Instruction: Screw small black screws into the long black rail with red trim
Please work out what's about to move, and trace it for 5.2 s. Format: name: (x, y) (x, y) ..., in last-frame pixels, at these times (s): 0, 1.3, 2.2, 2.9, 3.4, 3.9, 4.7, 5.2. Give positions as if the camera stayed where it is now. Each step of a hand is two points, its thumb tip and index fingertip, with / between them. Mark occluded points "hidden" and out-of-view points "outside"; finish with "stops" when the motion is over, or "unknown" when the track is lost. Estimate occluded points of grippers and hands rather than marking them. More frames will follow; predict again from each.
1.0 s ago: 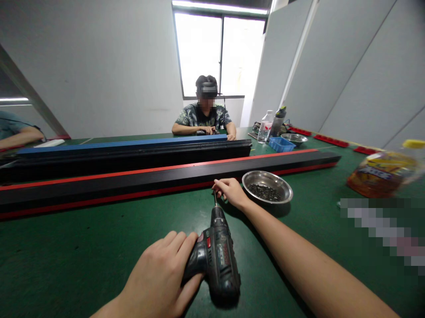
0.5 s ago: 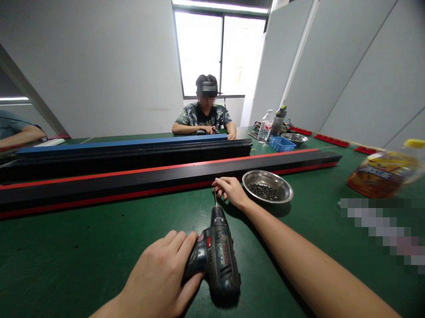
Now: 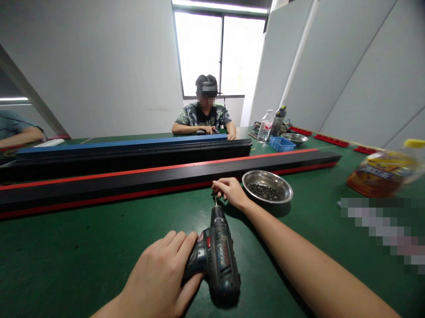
black cordless drill: (216, 253) (209, 236) (208, 237) (211, 244) (211, 243) (212, 249) (216, 252) (216, 251)
small black screw: (214, 193) (205, 186) hidden hidden hidden hidden hidden hidden
small black screw: hidden hidden hidden hidden hidden (221, 166) (212, 188) (211, 189)
left hand: (194, 268)/(200, 243) (188, 250)/(190, 231) (188, 251)/(190, 234) (190, 256)/(192, 236) (191, 256)/(193, 235) (192, 259)/(194, 240) (193, 262)/(198, 240) (193, 262)/(198, 239)
right hand: (213, 182)/(212, 190) (215, 186)/(213, 190) (247, 177)/(261, 183) (261, 189)/(260, 187) (258, 186)/(256, 185) (222, 166)/(223, 175) (211, 186)/(210, 193) (213, 185)/(210, 193)

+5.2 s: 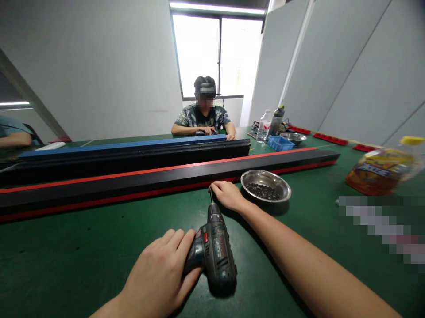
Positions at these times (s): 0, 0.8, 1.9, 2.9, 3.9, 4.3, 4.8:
black cordless drill: (214, 250) (214, 250) (215, 249) (215, 249) (209, 234) (209, 235) (210, 243)
left hand: (192, 261)/(198, 238) (192, 261)/(198, 238) (193, 261)/(197, 240) (202, 276)/(199, 238) (214, 264)/(201, 220) (212, 264)/(201, 221) (212, 276)/(200, 227)
right hand: (212, 186)/(210, 193) (212, 180)/(209, 188) (212, 179)/(210, 190) (211, 181)/(208, 189) (212, 182)/(211, 189) (208, 183)/(208, 190) (245, 172)/(254, 182)

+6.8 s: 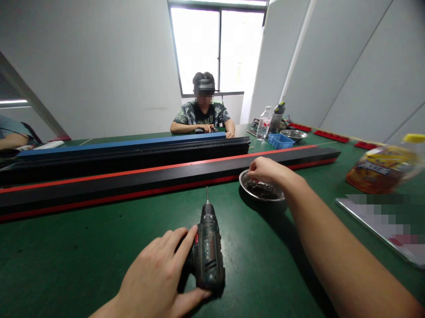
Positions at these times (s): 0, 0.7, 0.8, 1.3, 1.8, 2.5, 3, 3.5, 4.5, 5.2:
black cordless drill: (207, 249) (208, 248) (208, 249) (208, 250) (208, 250) (207, 243) (205, 237) (206, 236) (205, 248) (207, 253)
left hand: (207, 285)/(200, 231) (209, 287)/(200, 231) (209, 286)/(201, 231) (209, 287)/(201, 232) (210, 287)/(201, 231) (207, 277)/(198, 228) (205, 266)/(196, 220) (205, 268)/(196, 221) (207, 285)/(199, 231) (209, 295)/(200, 234)
right hand: (251, 177)/(252, 181) (208, 184)/(208, 187) (208, 185)/(207, 188) (210, 182)/(208, 189) (212, 178)/(208, 188) (211, 176)/(207, 187) (206, 182)/(205, 191) (235, 170)/(247, 182) (255, 185)/(255, 184) (208, 184)/(206, 186)

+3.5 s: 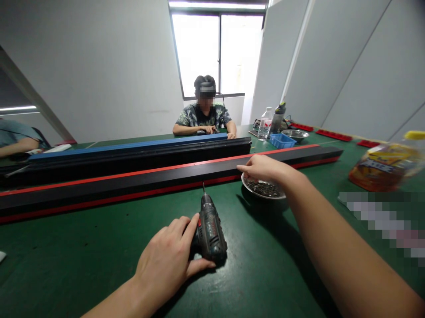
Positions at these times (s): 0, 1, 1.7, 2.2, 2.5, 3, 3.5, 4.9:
black cordless drill: (209, 231) (208, 241) (210, 246) stops
left hand: (208, 261)/(199, 217) (210, 275)/(201, 225) (212, 284)/(203, 228) (213, 283)/(204, 228) (212, 283)/(203, 228) (213, 284)/(204, 228) (212, 284)/(203, 229) (216, 286)/(205, 229)
right hand: (236, 168)/(248, 180) (255, 183)/(256, 182) (210, 182)/(208, 184) (210, 185)/(209, 190) stops

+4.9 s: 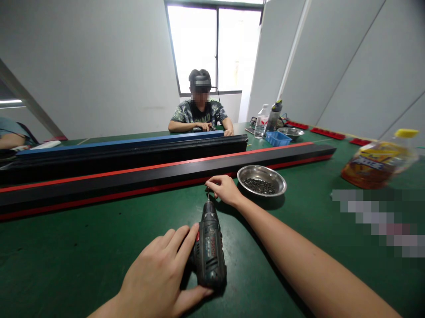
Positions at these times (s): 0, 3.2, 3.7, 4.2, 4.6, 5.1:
black cordless drill: (208, 246) (200, 230) (202, 228) (203, 228) (204, 228) (205, 236)
left hand: (211, 285)/(201, 228) (205, 264)/(190, 216) (203, 260)/(192, 215) (204, 259)/(193, 215) (204, 259)/(194, 216) (206, 269)/(196, 221)

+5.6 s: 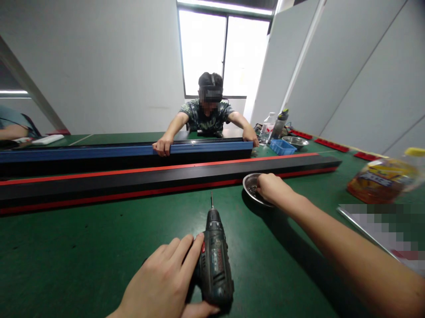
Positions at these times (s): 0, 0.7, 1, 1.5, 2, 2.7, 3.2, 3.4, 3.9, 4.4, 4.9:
black cordless drill: (213, 257) (213, 257) (213, 258) (213, 257) (213, 257) (213, 258) (214, 258) (214, 258) (213, 258) (212, 243) (211, 247)
small black screw: hidden hidden hidden hidden (217, 179) (211, 193) (211, 192) (211, 193) (211, 193) (206, 189) (209, 190)
left hand: (215, 305)/(203, 239) (217, 304)/(202, 238) (217, 303)/(202, 238) (218, 305)/(203, 238) (216, 307)/(202, 238) (216, 306)/(202, 239) (215, 303)/(203, 237) (216, 303)/(203, 238) (214, 303)/(202, 239) (212, 276)/(202, 228) (211, 280)/(204, 231)
right hand: (259, 189)/(259, 189) (260, 192)/(257, 192) (261, 192)/(258, 193) (255, 179)/(252, 180) (217, 176)/(217, 188) (215, 179)/(211, 193) (215, 181)/(212, 193) (215, 181)/(211, 193) (216, 180)/(211, 185) (212, 187)/(209, 189) (211, 185)/(206, 187)

